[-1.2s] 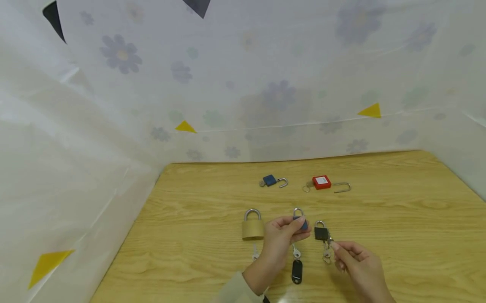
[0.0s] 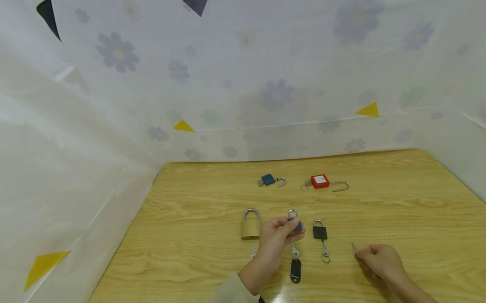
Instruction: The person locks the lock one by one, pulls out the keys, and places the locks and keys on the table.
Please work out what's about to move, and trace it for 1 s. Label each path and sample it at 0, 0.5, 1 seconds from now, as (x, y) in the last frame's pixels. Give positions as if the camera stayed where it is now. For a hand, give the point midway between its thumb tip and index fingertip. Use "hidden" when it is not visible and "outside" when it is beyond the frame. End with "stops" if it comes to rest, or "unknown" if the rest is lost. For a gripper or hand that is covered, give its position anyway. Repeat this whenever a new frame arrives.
small blue padlock: (295, 224) (294, 225) (306, 225)
right hand: (361, 259) (365, 259) (353, 240)

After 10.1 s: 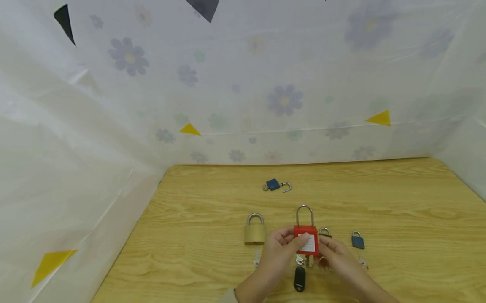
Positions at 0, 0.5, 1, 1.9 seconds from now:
red padlock with white label: (306, 240) (302, 236) (303, 236) (288, 208)
left hand: (311, 232) (306, 227) (307, 228) (292, 202)
right hand: (311, 239) (308, 256) (308, 258) (309, 268)

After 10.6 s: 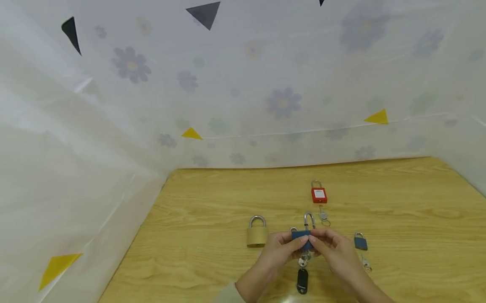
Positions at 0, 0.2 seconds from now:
right hand: (313, 231) (320, 224)

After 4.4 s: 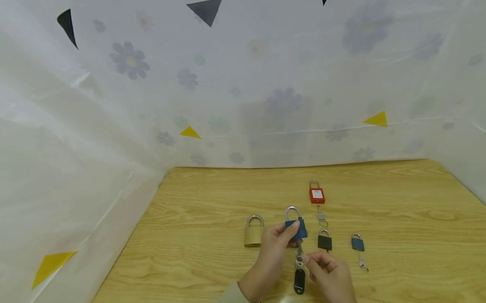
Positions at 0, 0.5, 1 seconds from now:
large blue padlock: (296, 229) (291, 226) (275, 229)
round-headed silver keys on ring: (301, 253) (297, 258) (302, 234)
left hand: (302, 223) (297, 221) (281, 224)
right hand: (304, 257) (301, 257) (306, 237)

